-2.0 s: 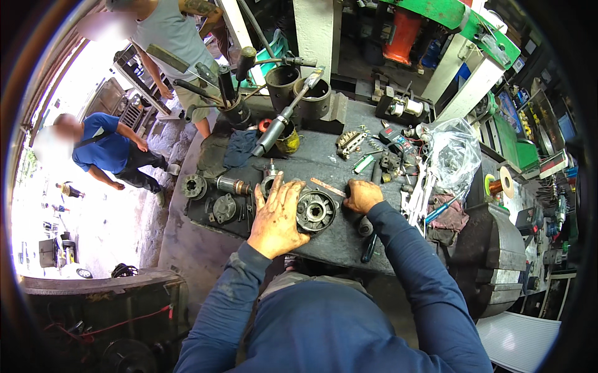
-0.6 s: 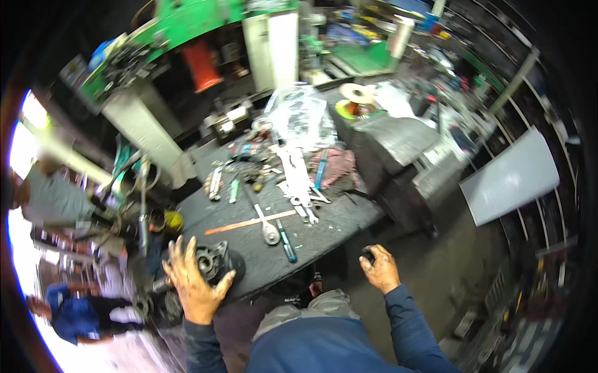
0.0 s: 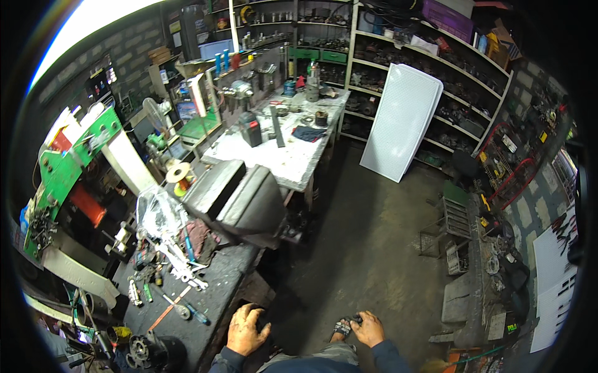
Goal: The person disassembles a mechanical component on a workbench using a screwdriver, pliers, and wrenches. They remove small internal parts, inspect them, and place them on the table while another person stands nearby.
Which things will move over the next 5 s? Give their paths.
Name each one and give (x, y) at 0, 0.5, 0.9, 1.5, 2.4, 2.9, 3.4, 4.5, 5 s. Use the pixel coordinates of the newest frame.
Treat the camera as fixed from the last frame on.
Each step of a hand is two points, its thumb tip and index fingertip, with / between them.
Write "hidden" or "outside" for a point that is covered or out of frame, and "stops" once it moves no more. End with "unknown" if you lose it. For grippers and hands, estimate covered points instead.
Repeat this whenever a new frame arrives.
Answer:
black backpack: hidden hidden (517, 284) (517, 284) (519, 286) (509, 285) (504, 293) (493, 300) (508, 293)
left hand: (269, 327)/(262, 312) (341, 282)/(333, 268) (346, 240)/(343, 228) (391, 220)/(388, 219) (451, 221)/(448, 220) (446, 225)/(446, 229) (469, 229)/(465, 229) (460, 231)/(456, 230) (459, 235)/(454, 234)
right hand: (352, 322)/(358, 315) (422, 291)/(428, 287) (408, 295)/(410, 298) (409, 333)/(406, 332) (507, 293)/(506, 303) (497, 270)/(497, 278) (499, 287)/(498, 290) (491, 291)/(490, 293) (503, 289)/(501, 291)

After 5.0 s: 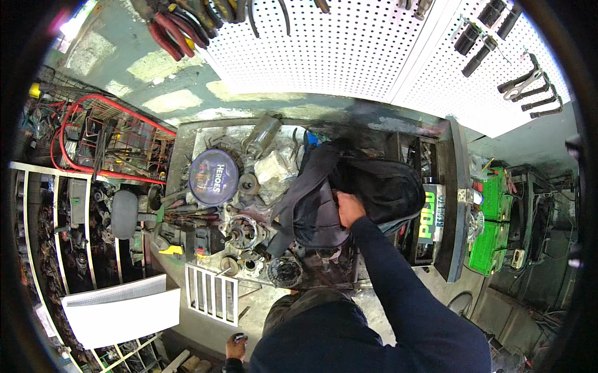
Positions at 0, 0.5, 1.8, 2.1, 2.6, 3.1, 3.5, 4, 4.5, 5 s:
yellow-handled long-nose pliers: hidden (458, 274) outside outside outside outside stops
black backpack: (348, 194) (357, 244) hidden hidden hidden hidden hidden hidden hidden hidden
left hand: (244, 336)/(243, 334) (236, 292)/(233, 281) outside outside outside outside outside stops
right hand: (332, 200)/(334, 197) (448, 276)/(451, 248) outside outside outside outside outside outside stops

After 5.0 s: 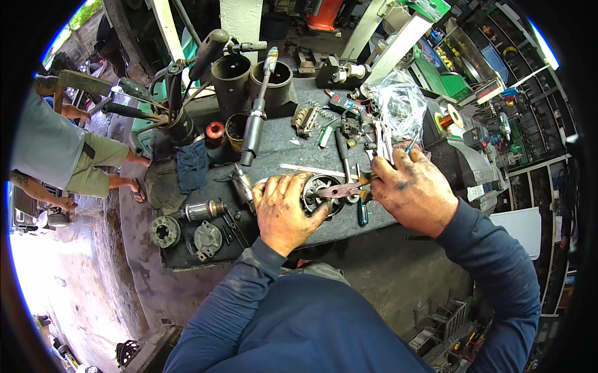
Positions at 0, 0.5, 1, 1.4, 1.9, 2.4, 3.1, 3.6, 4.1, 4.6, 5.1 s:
starter motor housing: (320, 195) (320, 196) (320, 196) (319, 195) (321, 199) (305, 203) (303, 202) (305, 202) (309, 201) (315, 198) (320, 199)
yellow-handled long-nose pliers: (349, 190) (354, 188) (349, 188) (357, 187) (368, 197) (383, 204) (371, 206) (371, 207) (353, 194) (344, 206) (346, 222)
left hand: (324, 207)/(306, 173) (324, 207)/(308, 175) (327, 212)/(307, 175) (327, 212)/(306, 175) (308, 215)/(303, 191) (295, 214)/(288, 193) (295, 214)/(288, 191) (300, 209)/(290, 194) (307, 228)/(300, 173) (326, 220)/(295, 174) (326, 227)/(298, 175)
right hand: (384, 195)/(385, 183) (389, 194)/(387, 178) (382, 189)/(380, 174) (391, 185)/(389, 169) (406, 206)/(400, 189) (410, 215)/(404, 198) (398, 216)/(389, 200) (398, 220)/(390, 202) (386, 205)/(379, 185) (375, 219)/(378, 198) (370, 248)/(377, 231)

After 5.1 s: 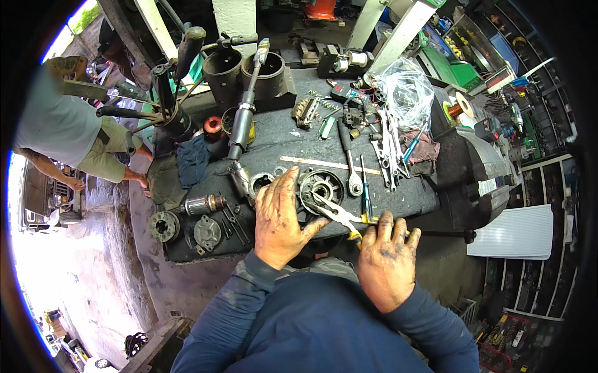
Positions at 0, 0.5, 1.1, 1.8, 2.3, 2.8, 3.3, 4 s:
yellow-handled long-nose pliers: (345, 217) (344, 222) (339, 234) (326, 233) (332, 230) (330, 234) (325, 232) (400, 176)
right hand: (370, 245)/(378, 227) (366, 254)/(375, 236) (362, 249)/(367, 245) (343, 256)/(343, 263) (354, 250)/(354, 259) (353, 254)/(351, 265) (345, 255)/(342, 269) (401, 212)/(392, 198)

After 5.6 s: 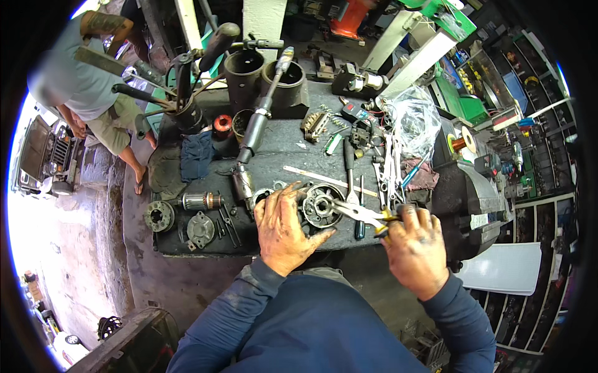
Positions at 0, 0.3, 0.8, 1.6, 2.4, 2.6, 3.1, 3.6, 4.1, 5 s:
yellow-handled long-nose pliers: (366, 215) (355, 213) (363, 213) (361, 235) (342, 231) (338, 236) (334, 234) (383, 224) (391, 192) (388, 181)
left hand: (327, 230)/(299, 190) (325, 228)/(299, 188) (327, 227)/(298, 187) (286, 207)/(296, 186) (307, 231)/(303, 191) (306, 231)/(304, 189) (304, 219)/(304, 188) (245, 183)/(248, 179) (233, 207)/(229, 203) (301, 244)/(289, 182)
right hand: (385, 238)/(395, 224) (377, 232)/(382, 224) (375, 242)/(385, 231) (366, 249)/(372, 248) (354, 244)/(369, 252) (348, 251)/(360, 257) (341, 255)/(352, 250) (386, 246)/(391, 235) (395, 209)/(399, 204) (386, 194)/(392, 181)

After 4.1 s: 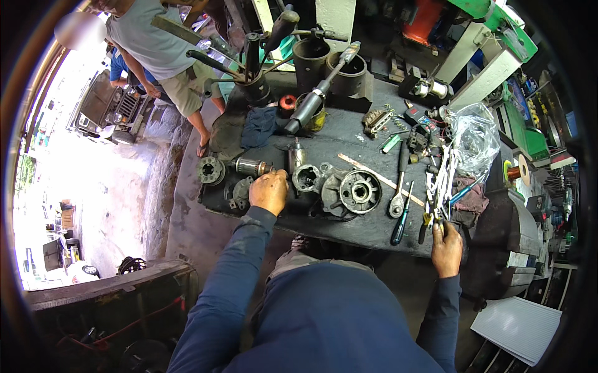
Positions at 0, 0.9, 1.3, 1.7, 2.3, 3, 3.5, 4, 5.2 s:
starter motor housing: (353, 193) (353, 193) (339, 192) (333, 191) (324, 191) (321, 193) (328, 191) (336, 188) (353, 182)
yellow-handled long-nose pliers: (436, 207) (434, 196) (432, 203) (429, 205) (409, 196) stops
left hand: (282, 183)/(279, 179) (332, 230)/(334, 165) (308, 214)/(313, 169) (325, 225)/(300, 198) (299, 222)/(285, 187) (297, 223)/(282, 189) (306, 222)/(292, 191) (323, 223)/(304, 191) (343, 225)/(362, 215)
right hand: (436, 225)/(442, 222) (432, 209)/(441, 198) (422, 228)/(430, 219) (420, 232)/(429, 225) (397, 220)/(406, 206) (427, 208)/(434, 211) (466, 198)/(474, 199) (435, 204)/(443, 205) (383, 229)/(382, 215)

